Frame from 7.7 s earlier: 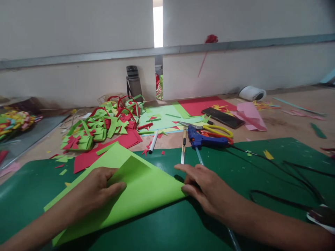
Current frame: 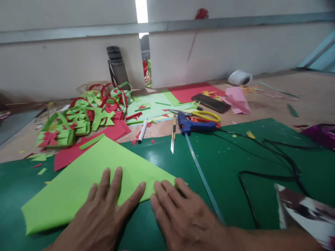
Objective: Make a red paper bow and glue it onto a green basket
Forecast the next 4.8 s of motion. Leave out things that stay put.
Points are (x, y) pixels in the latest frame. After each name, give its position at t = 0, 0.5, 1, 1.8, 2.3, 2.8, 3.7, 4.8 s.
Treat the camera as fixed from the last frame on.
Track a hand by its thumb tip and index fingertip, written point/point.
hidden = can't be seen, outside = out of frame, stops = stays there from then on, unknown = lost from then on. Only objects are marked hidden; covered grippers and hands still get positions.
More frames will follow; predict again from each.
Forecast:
large lime green paper sheet: (102, 180) (100, 183) (96, 184) (97, 184) (101, 181) (108, 184) (103, 183) (112, 179)
left hand: outside/(138, 189) outside/(138, 189) outside/(142, 186) outside/(146, 178) (169, 243)/(144, 173) (118, 242)/(106, 187) (141, 249)/(140, 178) (159, 222)/(149, 171)
right hand: (150, 222)/(149, 197) (184, 225)/(175, 195) (196, 198)/(183, 168) (157, 182)/(135, 170) (154, 172)/(136, 165) (158, 172)/(136, 163) (141, 167)/(127, 159) (171, 168)/(163, 156)

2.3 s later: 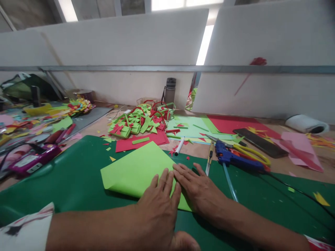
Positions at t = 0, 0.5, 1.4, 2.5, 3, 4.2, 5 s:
large lime green paper sheet: (146, 173) (148, 178) (146, 176) (153, 176) (161, 166) (150, 175) (151, 179)
left hand: (206, 250)/(181, 182) (153, 229)/(147, 180) (181, 239)/(179, 185) (192, 232)/(184, 183) (200, 218)/(190, 176) outside/(200, 209) outside/(199, 208)
right hand: (186, 187)/(170, 173) (190, 190)/(171, 172) (176, 177)/(164, 166) (205, 191)/(197, 176) (212, 180)/(205, 178) (218, 228)/(210, 217) (246, 221)/(239, 216)

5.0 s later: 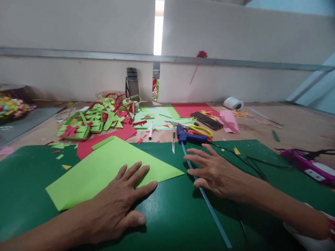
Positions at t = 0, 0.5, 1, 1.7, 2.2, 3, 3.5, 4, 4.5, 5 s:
large lime green paper sheet: (113, 172) (124, 169) (129, 168) (124, 172) (127, 170) (135, 177) (137, 180) (146, 161) (136, 167) (130, 123)
left hand: (151, 225)/(161, 183) (176, 226)/(176, 182) (131, 239)/(142, 191) (91, 220)/(99, 213) (105, 225)/(113, 187) (134, 223)/(148, 201) (135, 229)/(146, 203) (98, 172)/(108, 180) (96, 165)/(101, 168) (82, 156)/(93, 158)
right hand: (193, 180)/(190, 178) (175, 175)/(175, 181) (173, 173)/(177, 179) (171, 173)/(176, 180) (168, 172)/(170, 177) (150, 157)/(150, 146) (149, 163)/(155, 154) (155, 150)/(152, 147) (158, 158)/(154, 138) (165, 146)/(155, 129)

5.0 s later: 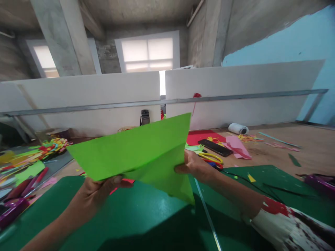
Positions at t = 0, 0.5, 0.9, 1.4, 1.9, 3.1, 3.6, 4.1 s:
large lime green paper sheet: (149, 155) (151, 210) (159, 215) (157, 212) (156, 188) (156, 188) (157, 188) (154, 189)
right hand: (174, 171)/(166, 158) (173, 172)/(173, 173) (179, 206)/(167, 197) (175, 206)/(169, 206) (173, 186)/(177, 192) (174, 189)/(171, 179) (173, 189)/(169, 177) (176, 194)/(170, 178)

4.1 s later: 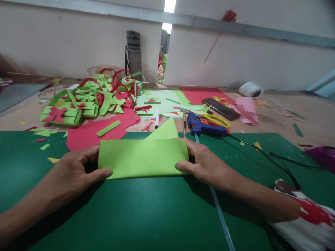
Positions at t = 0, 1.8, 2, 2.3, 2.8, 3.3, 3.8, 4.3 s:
large lime green paper sheet: (147, 156) (156, 154) (147, 155) (146, 156) (147, 155) (151, 153) stops
right hand: (177, 163)/(169, 143) (178, 159)/(175, 135) (179, 162)/(173, 138) (179, 163)/(172, 138) (180, 161)/(177, 129) (173, 177)/(151, 176) (172, 178)/(148, 176) (181, 179)/(162, 178)

